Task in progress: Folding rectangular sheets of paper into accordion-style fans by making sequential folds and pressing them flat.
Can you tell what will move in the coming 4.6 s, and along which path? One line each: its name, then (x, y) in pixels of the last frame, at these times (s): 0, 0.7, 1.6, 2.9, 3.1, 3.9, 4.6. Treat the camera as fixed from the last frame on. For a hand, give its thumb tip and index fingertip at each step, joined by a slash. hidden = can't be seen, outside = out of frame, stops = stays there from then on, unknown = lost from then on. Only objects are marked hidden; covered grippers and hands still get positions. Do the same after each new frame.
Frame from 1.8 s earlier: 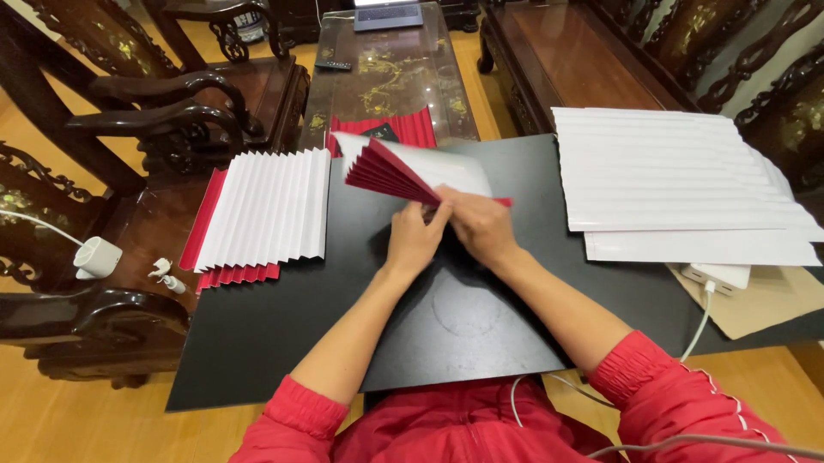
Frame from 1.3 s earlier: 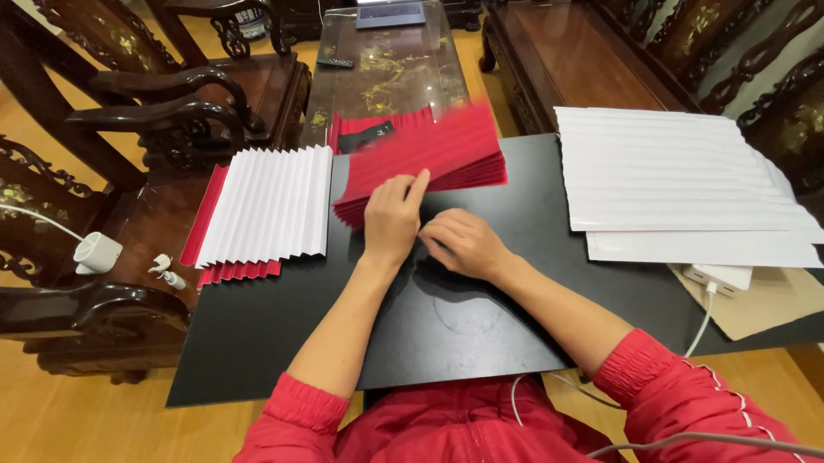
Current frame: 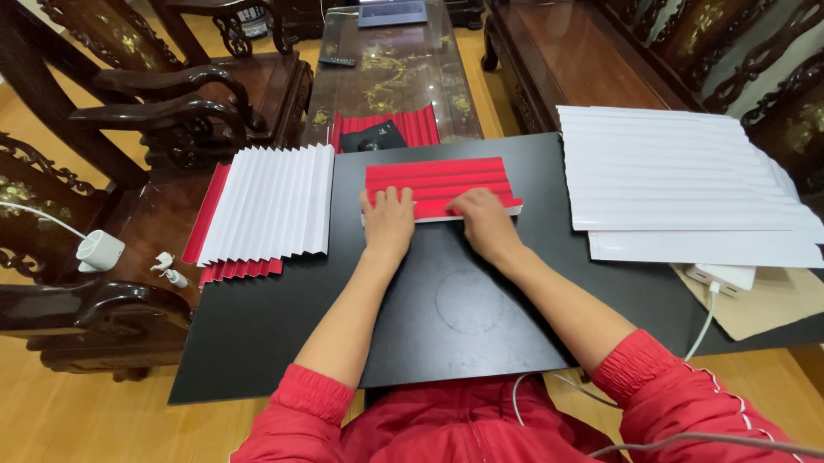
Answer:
left hand: (414, 204)/(404, 199) (425, 224)/(398, 205) (433, 224)/(430, 204) (441, 222)/(443, 213) (438, 221)/(441, 214) (402, 196)/(407, 195) (439, 222)/(441, 191)
right hand: (462, 209)/(449, 207) (442, 228)/(435, 204) (461, 206)/(473, 195) (456, 212)/(450, 210) (452, 222)/(447, 210) (464, 205)/(457, 198) (458, 210)/(449, 205)

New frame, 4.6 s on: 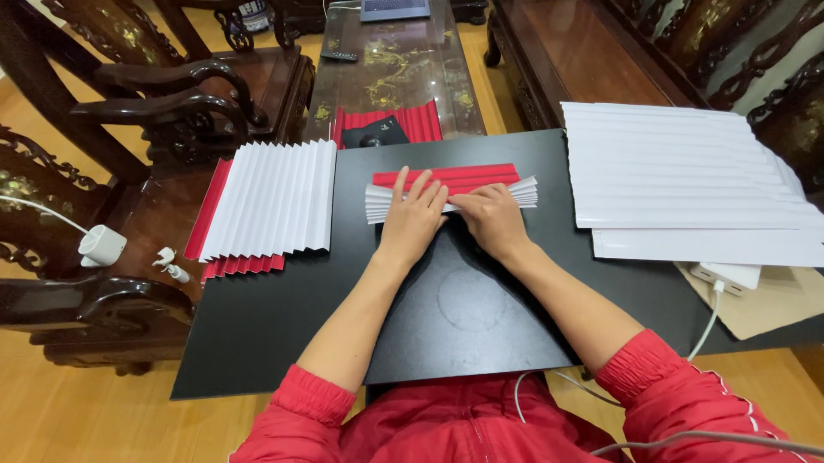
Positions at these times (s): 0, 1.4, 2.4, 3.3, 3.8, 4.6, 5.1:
red and white pleated paper sheet: (449, 190) (448, 182) (420, 143) (442, 194) (441, 192) stops
left hand: (443, 219)/(445, 188) (403, 193)/(407, 193) (408, 185)/(414, 159) (421, 220)/(410, 216) (418, 215)/(414, 216) (443, 225)/(427, 203) (415, 207)/(375, 205)
right hand: (462, 206)/(452, 202) (476, 196)/(464, 195) (436, 231)/(429, 224) (464, 216)/(465, 218) (460, 212)/(450, 211) (447, 224)/(441, 203) (448, 224)/(442, 203)

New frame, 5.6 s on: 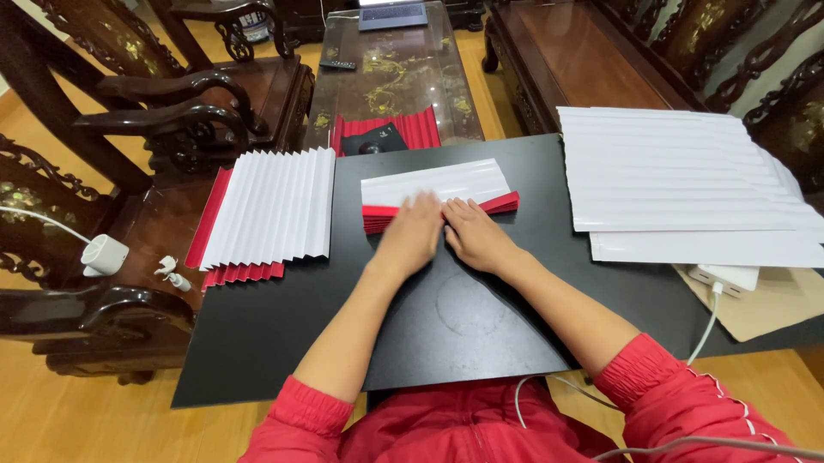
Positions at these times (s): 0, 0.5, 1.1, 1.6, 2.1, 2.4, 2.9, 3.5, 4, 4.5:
red and white pleated paper sheet: (438, 192) (436, 193) (433, 194) (440, 198) (443, 200) (442, 203) (453, 190) (466, 185) (438, 192) (426, 192)
left hand: (439, 222)/(439, 199) (443, 226)/(440, 209) (437, 228)/(436, 207) (437, 230)/(445, 204) (439, 219)/(445, 211) (434, 219)/(437, 216) (400, 203)/(406, 207) (375, 181)/(380, 166) (423, 206)/(423, 200) (409, 204)/(414, 198)
right hand: (445, 229)/(441, 207) (463, 204)/(480, 194) (450, 225)/(444, 212) (463, 207)/(457, 206) (450, 220)/(449, 209) (449, 218)/(445, 213) (465, 204)/(462, 198) (474, 196)/(474, 192) (472, 200)/(464, 196) (492, 176)/(490, 152)

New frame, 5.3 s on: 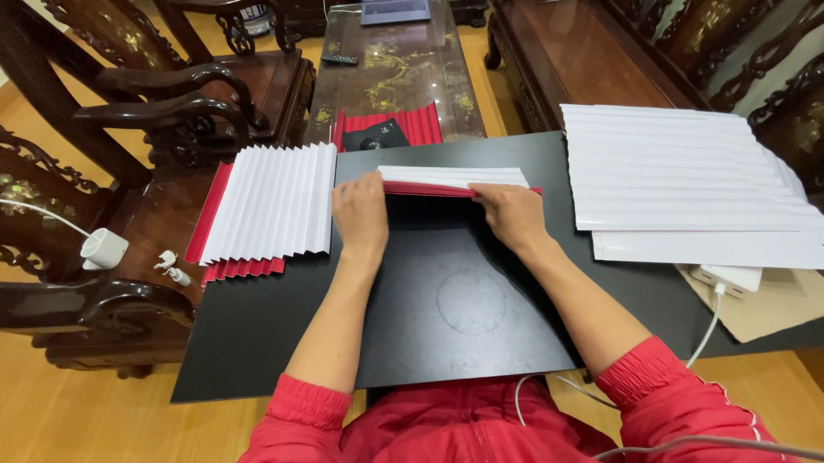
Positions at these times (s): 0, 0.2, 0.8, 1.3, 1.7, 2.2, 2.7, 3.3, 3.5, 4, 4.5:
red and white pleated paper sheet: (451, 183) (456, 159) (439, 128) (441, 185) (441, 189) stops
left hand: (378, 187)/(377, 181) (393, 185)/(378, 182) (408, 180)/(412, 151) (433, 195)/(440, 190) (421, 202)/(423, 205) (424, 229)/(418, 220) (414, 216)/(410, 214) (429, 217)/(424, 208) (437, 221)/(440, 205) (445, 228)/(437, 205) (428, 217)/(389, 210)
right hand: (483, 192)/(472, 189) (486, 185)/(475, 179) (437, 219)/(428, 209) (462, 194)/(454, 190) (467, 205)/(465, 201) (470, 219)/(471, 214) (473, 212)/(475, 209) (453, 225)/(442, 205) stops

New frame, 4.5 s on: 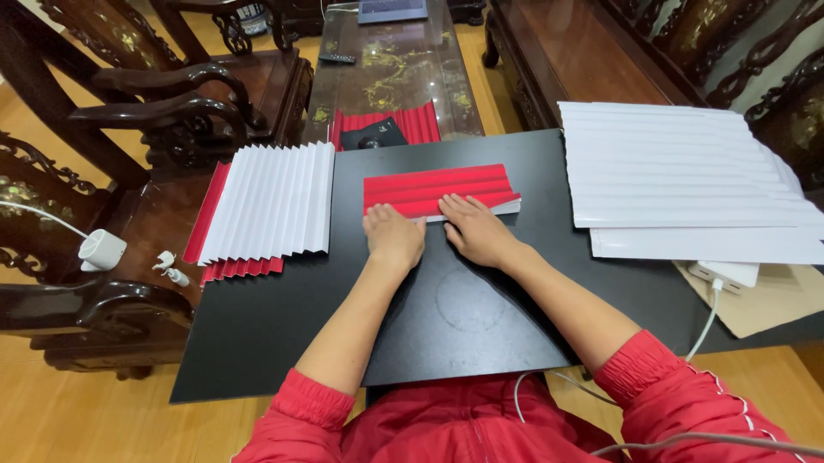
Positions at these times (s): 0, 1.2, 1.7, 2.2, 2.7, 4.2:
red and white pleated paper sheet: (439, 193) (437, 194) (438, 195) (445, 197) (445, 198) (467, 176)
left hand: (425, 216)/(386, 209) (437, 222)/(432, 203) (434, 224)/(432, 203) (440, 227)/(444, 201) (440, 219)/(446, 211) (356, 187)/(360, 181)
right hand: (447, 227)/(437, 203) (466, 197)/(479, 172) (450, 221)/(446, 207) (463, 205)/(458, 205) (458, 208)/(456, 207) (481, 197)/(480, 188)

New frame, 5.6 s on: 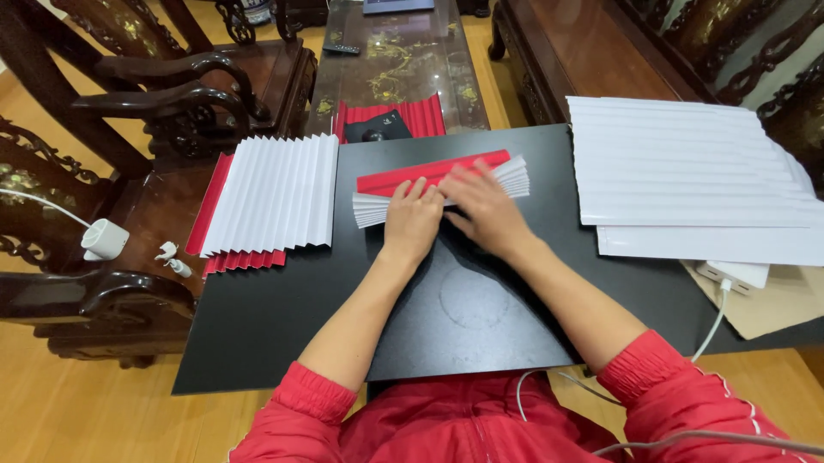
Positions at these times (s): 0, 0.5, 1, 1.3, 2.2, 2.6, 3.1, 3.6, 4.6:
red and white pleated paper sheet: (439, 186) (458, 174) (439, 158) (412, 148) (440, 190) (445, 193) (447, 197) (447, 192) (447, 190)
left hand: (438, 200)/(440, 194) (396, 186)/(403, 177) (473, 194)/(460, 194) (442, 183)/(445, 199) (439, 201)/(437, 200) (432, 220)/(427, 214) (419, 214)/(417, 212) (422, 213)/(422, 210) (415, 208)/(391, 197)
right hand: (448, 211)/(439, 187) (483, 187)/(474, 182) (467, 185)/(456, 178) (447, 195)/(439, 179) (462, 201)/(457, 197) (466, 213)/(466, 209) (470, 212)/(467, 212) (454, 219)/(446, 209) (449, 221)/(443, 199)

